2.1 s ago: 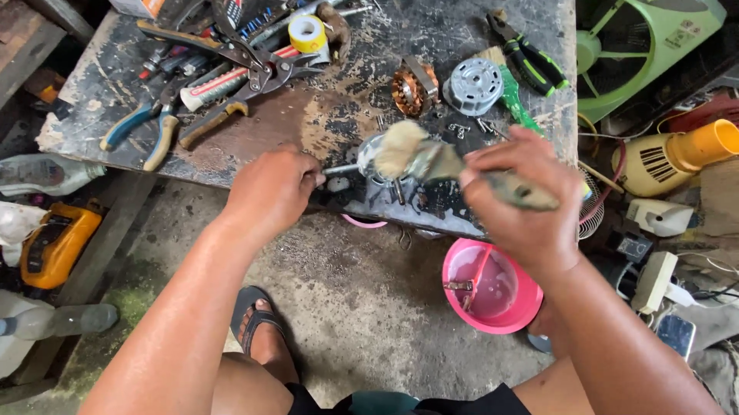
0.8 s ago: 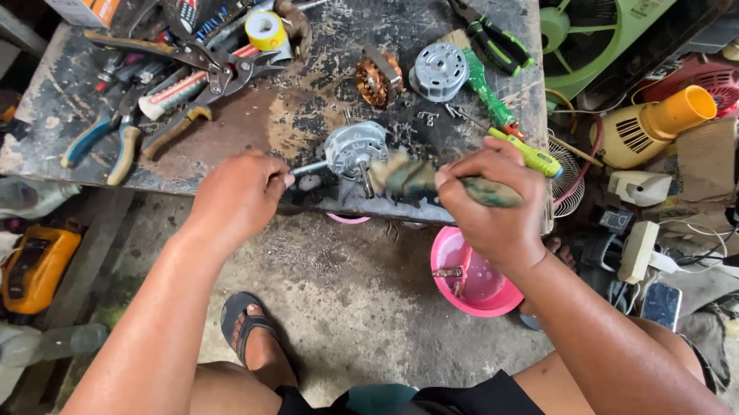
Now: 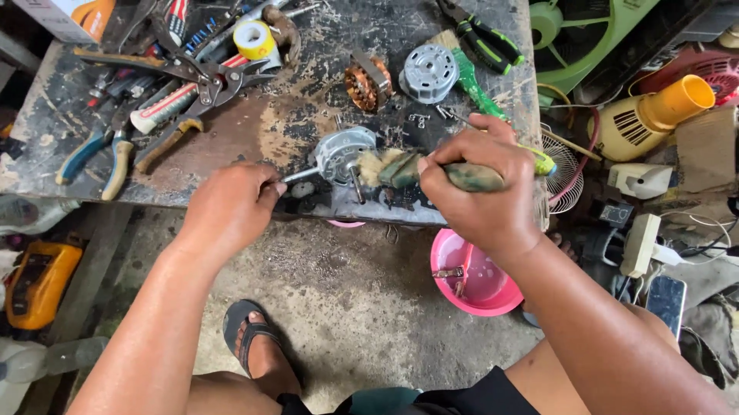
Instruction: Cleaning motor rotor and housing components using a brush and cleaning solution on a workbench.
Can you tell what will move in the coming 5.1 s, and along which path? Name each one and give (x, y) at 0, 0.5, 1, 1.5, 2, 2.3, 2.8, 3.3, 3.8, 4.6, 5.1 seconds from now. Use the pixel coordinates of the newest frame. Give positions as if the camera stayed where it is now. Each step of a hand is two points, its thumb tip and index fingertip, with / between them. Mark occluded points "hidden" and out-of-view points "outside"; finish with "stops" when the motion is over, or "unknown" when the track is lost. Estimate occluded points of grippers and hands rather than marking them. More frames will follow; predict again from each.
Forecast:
paintbrush with worn green wooden handle: (427, 172) (421, 176) (445, 151) (449, 145) (470, 140) (437, 179) (452, 164) (447, 159) (406, 177) (350, 244) (365, 243)
left hand: (277, 188)/(278, 190) (279, 191)/(279, 189) (281, 189)/(278, 190) (279, 194)/(277, 188) (277, 188)/(274, 182) (278, 186)/(277, 183) (278, 187)/(278, 183) (280, 182)/(276, 196) (275, 183)/(274, 193) (264, 189)/(273, 203) (264, 191)/(273, 206)
right hand: (426, 163)/(431, 179) (424, 169)/(428, 182) (457, 141)/(457, 148) (461, 133)/(460, 145) (469, 140)/(471, 137) (434, 182)/(432, 182) (439, 168)/(442, 171) (430, 166)/(439, 161) (404, 188)/(413, 182) (360, 272)/(345, 265) (380, 271)/(367, 267)

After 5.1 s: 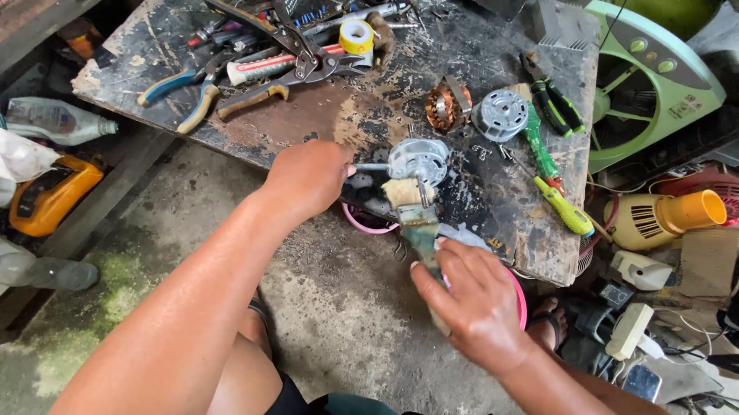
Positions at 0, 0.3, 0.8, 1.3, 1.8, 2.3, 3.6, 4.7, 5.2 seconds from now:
paintbrush with worn green wooden handle: (425, 244) (443, 242) (398, 231) (477, 231) (514, 228) (465, 233) (521, 194) (531, 203) (539, 167)
silver motor housing with shaft: (418, 161) (418, 159) (418, 164) (418, 162) (417, 161) (417, 162) (416, 163) (433, 162) (429, 166)
left hand: (332, 171)/(335, 187) (330, 173)/(341, 186) (342, 159)/(346, 173) (347, 159)/(349, 156) (350, 158)/(354, 152) (353, 159)/(353, 154) (353, 164)/(356, 155) (380, 116)/(373, 142) (427, 104)/(412, 116)
right hand: (431, 273)/(421, 267) (448, 269)/(438, 265) (401, 257)/(394, 252) (479, 257)/(470, 244) (511, 243)/(501, 236) (459, 237)/(454, 234) (520, 188)/(518, 189) (528, 191)/(528, 193) (530, 163)/(544, 159)

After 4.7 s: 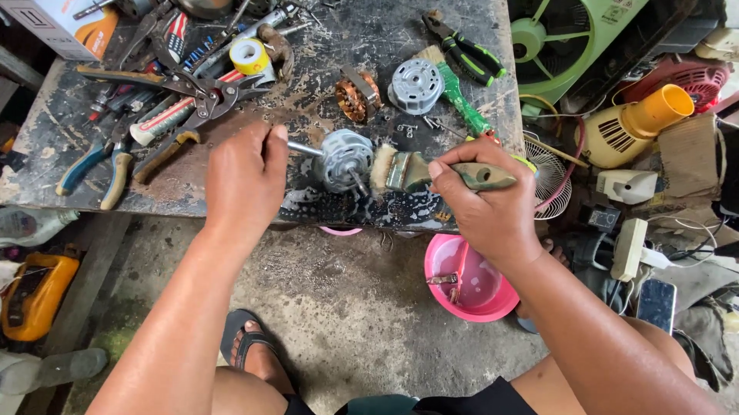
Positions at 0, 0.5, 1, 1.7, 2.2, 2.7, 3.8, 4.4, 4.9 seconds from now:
paintbrush with worn green wooden handle: (439, 174) (431, 137) (411, 152) (423, 173) (415, 147) (395, 168) (361, 244) (362, 220) (347, 216)
silver motor housing with shaft: (345, 160) (338, 167) (331, 174) (342, 164) (331, 168) (329, 168) (337, 159) stops
left hand: (273, 134)/(279, 160) (310, 108)/(303, 124) (313, 104)/(306, 118) (309, 108)/(304, 127) (306, 108)/(300, 122) (310, 110)/(303, 121) (312, 107)/(311, 119) (309, 108)/(309, 131) (305, 111)/(308, 137)
right hand: (432, 163)/(432, 165) (419, 137)/(435, 128) (412, 144)/(424, 139) (421, 160)/(429, 164) (405, 146)/(412, 145) (382, 165)/(390, 166) (384, 271)/(363, 271) (362, 230)/(345, 226) (343, 218)/(333, 215)

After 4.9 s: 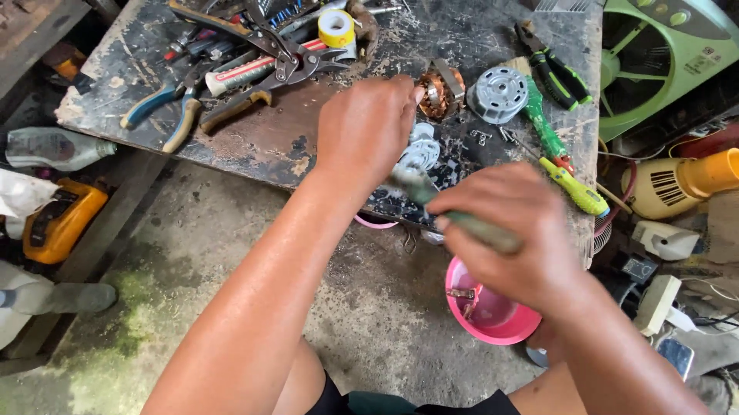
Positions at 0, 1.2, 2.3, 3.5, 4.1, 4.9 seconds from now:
paintbrush with worn green wooden handle: (446, 212) (528, 149) (503, 153) (489, 155) (499, 140) (501, 138)
silver motor housing with shaft: (418, 151) (419, 151) (419, 159) (408, 164) (415, 159) (414, 156)
left hand: (403, 93)/(398, 120) (409, 91)/(407, 104) (410, 90)/(405, 101) (410, 92)/(415, 82) (390, 103)/(412, 95) (375, 106)/(410, 89)
right hand: (440, 212)/(431, 208) (538, 135)/(539, 136) (490, 153)/(493, 144) (482, 155)/(499, 147) (490, 140)/(512, 134) (510, 129)/(518, 128)

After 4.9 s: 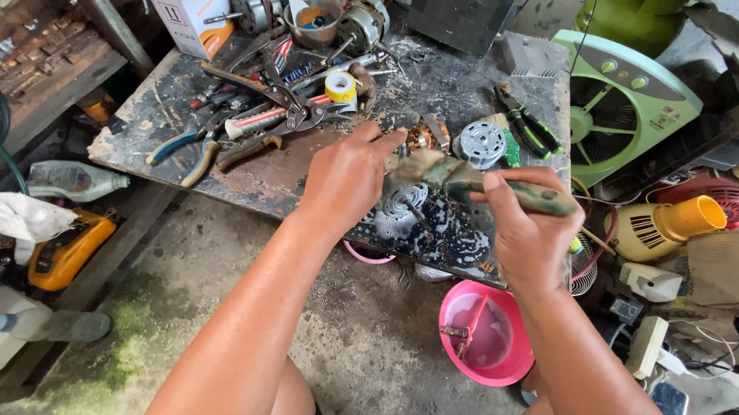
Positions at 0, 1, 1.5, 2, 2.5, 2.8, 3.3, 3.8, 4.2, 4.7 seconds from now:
paintbrush with worn green wooden handle: (476, 183) (481, 197) (456, 207) (475, 199) (475, 190) (485, 187) (486, 187) (485, 190) (483, 193) (538, 185)
left hand: (370, 154)/(399, 141) (372, 159)/(400, 141) (373, 156)/(401, 138) (404, 155)/(402, 147) (401, 152)/(401, 154) (402, 149)/(406, 154) (399, 143)/(401, 150) (403, 145)/(408, 146) (413, 144)/(405, 147) (413, 144)/(413, 149)
right hand: (482, 176)/(489, 175) (470, 192)/(480, 198) (446, 201)/(462, 208) (461, 181)/(475, 195) (477, 176)/(484, 187) (493, 170)/(495, 182) (500, 162)/(505, 178) (491, 172)/(495, 185) (486, 173)/(491, 186) (541, 164)/(548, 174)

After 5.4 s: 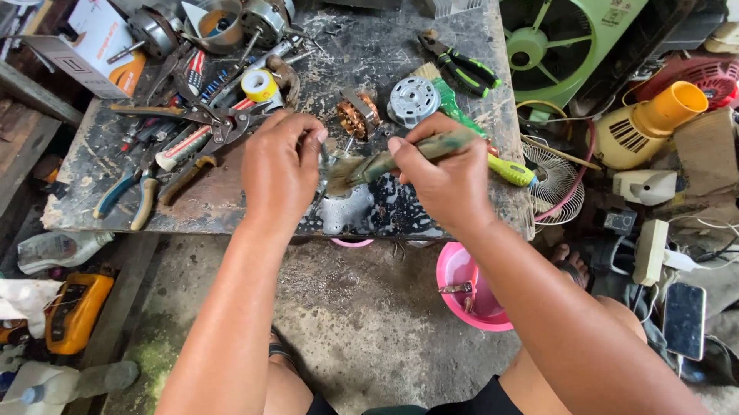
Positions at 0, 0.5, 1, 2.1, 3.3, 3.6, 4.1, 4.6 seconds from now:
paintbrush with worn green wooden handle: (400, 158) (402, 158) (408, 143) (366, 167) (357, 233) (360, 234) (359, 244) (358, 247)
silver motor housing with shaft: (336, 175) (334, 175) (335, 175) (318, 175) (329, 163) (326, 163) (327, 166) (328, 170)
left hand: (317, 133)/(323, 134) (314, 131)/(319, 132) (318, 127)/(318, 125) (313, 126)/(319, 121) (316, 139)/(311, 147) stops
right hand: (395, 139)/(401, 144) (402, 139)/(409, 146) (414, 118)/(416, 130) (362, 161)/(373, 156) (356, 240)/(361, 251) (359, 244)/(367, 245) (355, 261)/(367, 269) (357, 262)/(361, 263)

